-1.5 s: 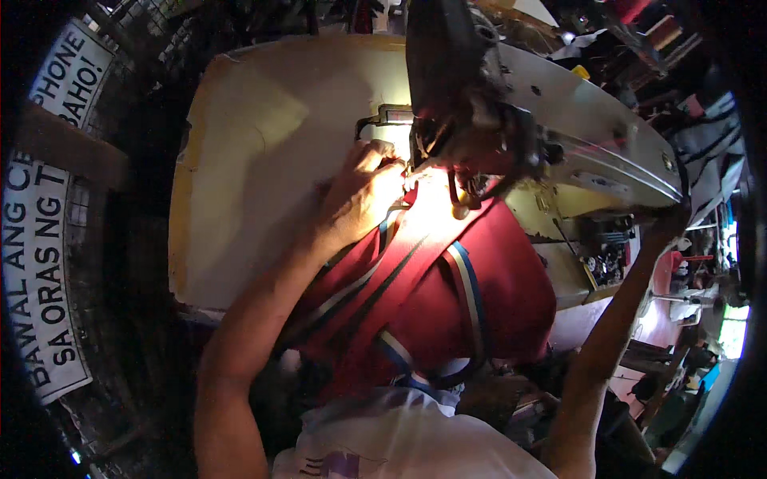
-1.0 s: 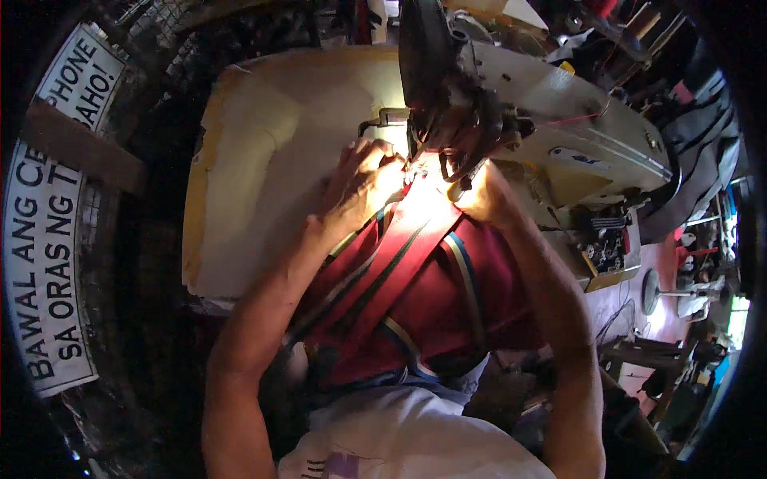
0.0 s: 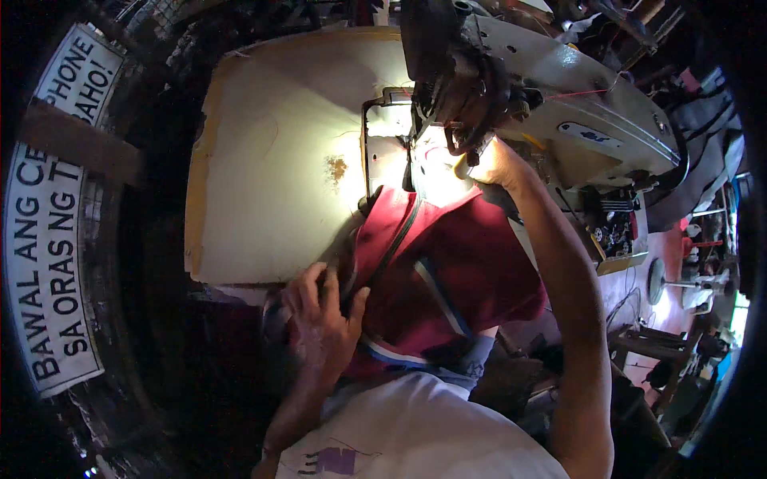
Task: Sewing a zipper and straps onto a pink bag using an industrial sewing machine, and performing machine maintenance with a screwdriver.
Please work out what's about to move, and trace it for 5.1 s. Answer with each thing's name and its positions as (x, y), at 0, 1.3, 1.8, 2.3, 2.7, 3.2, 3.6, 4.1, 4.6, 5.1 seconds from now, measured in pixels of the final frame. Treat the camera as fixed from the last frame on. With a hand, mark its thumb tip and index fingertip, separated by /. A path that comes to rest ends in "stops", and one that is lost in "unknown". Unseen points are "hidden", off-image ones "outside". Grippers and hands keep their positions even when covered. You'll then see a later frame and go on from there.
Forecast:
pink-red zippered bag with striped straps: (419, 275) (279, 153) (288, 140) (287, 142) (284, 146) (285, 144) (288, 138) stops
left hand: (365, 294)/(330, 265) (396, 179)/(403, 162) (396, 183)/(411, 165) (396, 181)/(415, 166) (401, 182)/(416, 166) (401, 183)/(416, 171) (400, 183)/(415, 170) (399, 181)/(412, 170) (400, 182)/(414, 166) (401, 175)/(412, 160)
right hand: (446, 164)/(444, 150) (474, 161)/(479, 140) (434, 196)/(424, 181) (439, 190)/(436, 175) (434, 192)/(441, 179) (481, 160)/(485, 151) (497, 190)/(503, 168) (438, 199)/(425, 177) (432, 195)/(427, 177) (690, 184)/(693, 164)

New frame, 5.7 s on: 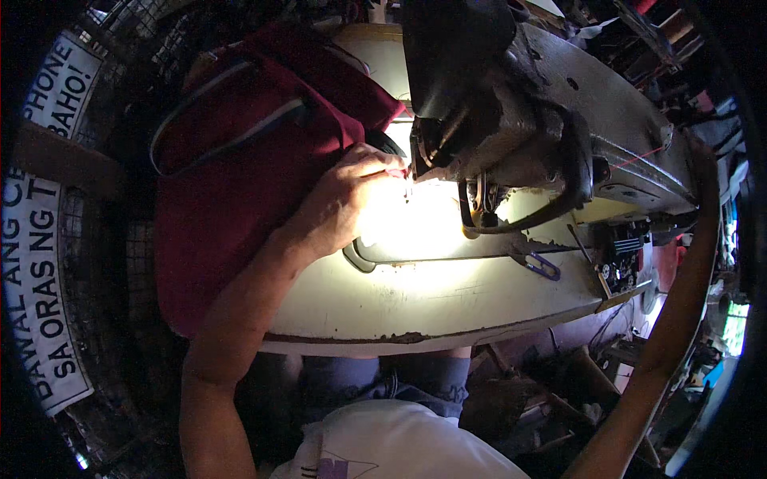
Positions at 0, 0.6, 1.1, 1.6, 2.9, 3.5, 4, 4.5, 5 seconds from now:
pink-red zippered bag with striped straps: (258, 162) (259, 161) (252, 164) (259, 188) (256, 184) (254, 182) (251, 187) (251, 183) (247, 202)
left hand: (392, 206)/(405, 189) (390, 208)/(403, 190) (387, 202)/(400, 190) (390, 216)/(403, 200) (393, 205)/(401, 193) (390, 210)/(403, 194) (382, 203)/(407, 173) (392, 192)/(401, 169) (366, 272)/(371, 262)
right hand: (688, 153)/(689, 139) (686, 218)/(690, 212) (688, 204)/(685, 200) (698, 210)/(689, 203) (610, 252)/(614, 240) (614, 256)/(630, 241) (706, 176)/(709, 161) (676, 231)/(679, 216) (680, 193)/(687, 182)

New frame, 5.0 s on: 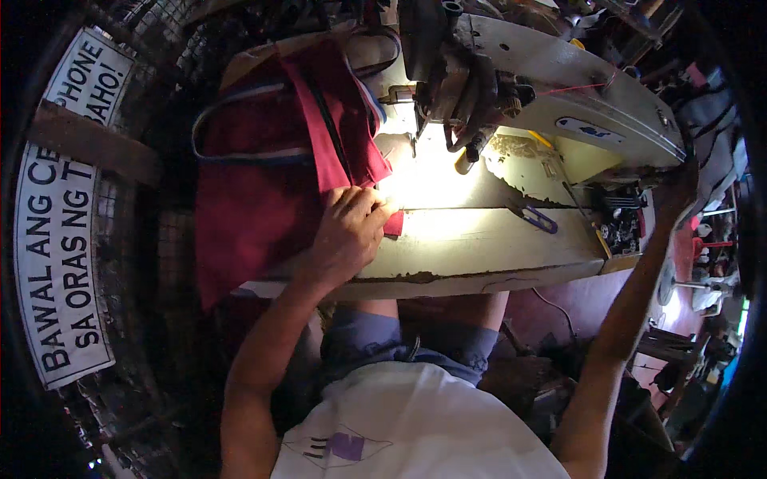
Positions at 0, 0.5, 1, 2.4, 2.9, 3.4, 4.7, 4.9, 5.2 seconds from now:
pink-red zippered bag with striped straps: (285, 165) (286, 160) (291, 160) (286, 160) (286, 160) (285, 161) (298, 168) stops
purple thread snips: (535, 218) (533, 219) (472, 222) (436, 216) (436, 216) (481, 228) (433, 221) (433, 220) (467, 232)
sewing machine handwheel: (686, 150) (685, 166) stops
left hand: (385, 225)/(389, 214) (413, 210)/(413, 199) (400, 180)/(402, 166) (415, 174)/(420, 168) (413, 175)/(419, 167) (402, 173)/(414, 159) (411, 202)/(413, 193) (416, 186)/(426, 174) (427, 205)/(433, 188)
right hand: (674, 160)/(681, 150) (529, 230)/(535, 205) (472, 227)/(475, 212) (423, 216)/(430, 206) (430, 216)/(438, 206) (466, 226)/(475, 215) (425, 233)/(432, 212) (424, 235)/(430, 213) (451, 237)/(460, 216)

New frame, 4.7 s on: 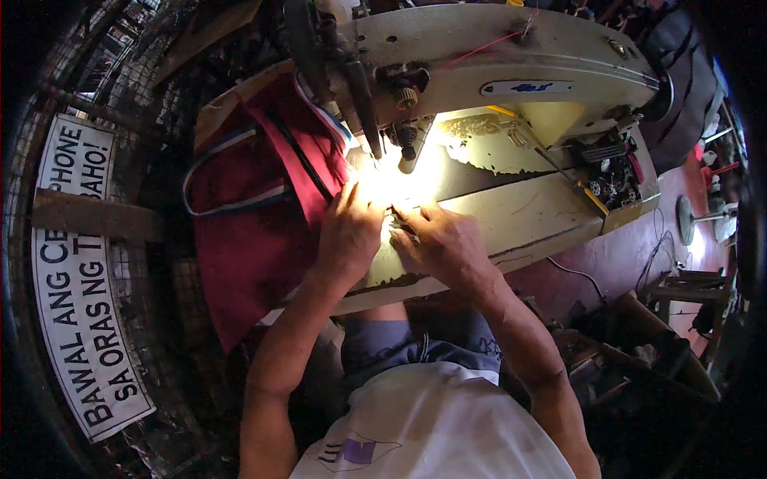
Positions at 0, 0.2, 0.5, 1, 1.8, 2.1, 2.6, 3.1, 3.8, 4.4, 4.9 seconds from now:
pink-red zippered bag with striped straps: (270, 204) (270, 202) (270, 202) (271, 199) (272, 199) (273, 201) (274, 202) (257, 206) (257, 215) (243, 217) (239, 213)
purple thread snips: (405, 223) (406, 221) (440, 225) (433, 221) (449, 214) (435, 217) (422, 211) (504, 207) (504, 198) (513, 206) (513, 206)
left hand: (382, 209)/(382, 200) (382, 193)/(388, 179) (397, 208)/(399, 190) (390, 200)/(394, 189) (386, 198)/(390, 185) (395, 205)/(395, 195) (390, 210)/(394, 193) (314, 168)/(317, 166) (340, 245)/(348, 239) (299, 239)/(301, 246) (281, 242)/(273, 234)
right hand: (401, 235)/(405, 214) (402, 238)/(404, 215) (426, 234)/(431, 211) (427, 224)/(432, 201) (438, 219)/(443, 198) (425, 220)/(431, 202) (414, 214)/(416, 197) (498, 205)/(507, 187) (499, 188)/(507, 168) (412, 171)/(413, 169) (426, 169)/(429, 156)

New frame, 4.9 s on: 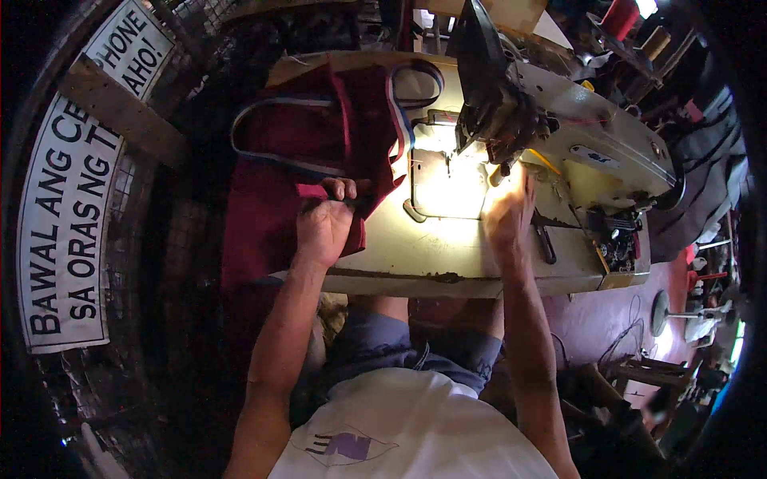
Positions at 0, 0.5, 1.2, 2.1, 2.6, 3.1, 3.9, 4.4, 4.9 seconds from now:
pink-red zippered bag with striped straps: (309, 165) (310, 164) (335, 194) (352, 213) (337, 213) (337, 216) (338, 227) (328, 222) (353, 225)
left hand: (340, 208)/(336, 197) (349, 207)/(346, 200) (346, 167)/(354, 132) (357, 211)/(354, 174) (269, 249)/(273, 231) (334, 133)/(332, 124) (320, 174)/(313, 175) (273, 113)/(251, 128) (300, 130)/(292, 144)
right hand: (483, 192)/(489, 182) (402, 211)/(411, 174) (429, 220)/(439, 206) (455, 223)/(463, 209) (456, 222)/(467, 205) (458, 221)/(468, 203) (372, 179)/(351, 160) (380, 176)/(361, 160) (439, 278)/(451, 252)

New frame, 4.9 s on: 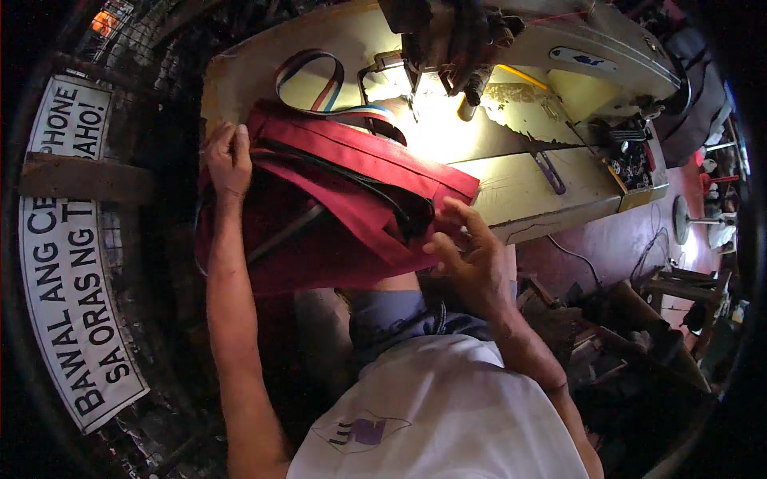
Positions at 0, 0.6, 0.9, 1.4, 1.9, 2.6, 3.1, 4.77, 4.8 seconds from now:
pink-red zippered bag with striped straps: (330, 204) (327, 204) (343, 219) (351, 198) (371, 187) (352, 200) stops
left hand: (242, 126)/(240, 143) (239, 119)/(247, 126) (293, 154)/(289, 136) (278, 144)/(268, 129) (278, 130)/(274, 115) (336, 205)/(310, 180) (328, 220)/(320, 187) (238, 195)/(236, 193) (234, 196)/(229, 192)
right hand: (433, 239)/(441, 207) (452, 241)/(455, 197) (481, 208)/(487, 172) (476, 145)/(480, 118) (499, 145)/(501, 122) (518, 152)/(519, 128) (527, 153)/(523, 132) (520, 152)/(514, 132) (520, 152)/(514, 131)

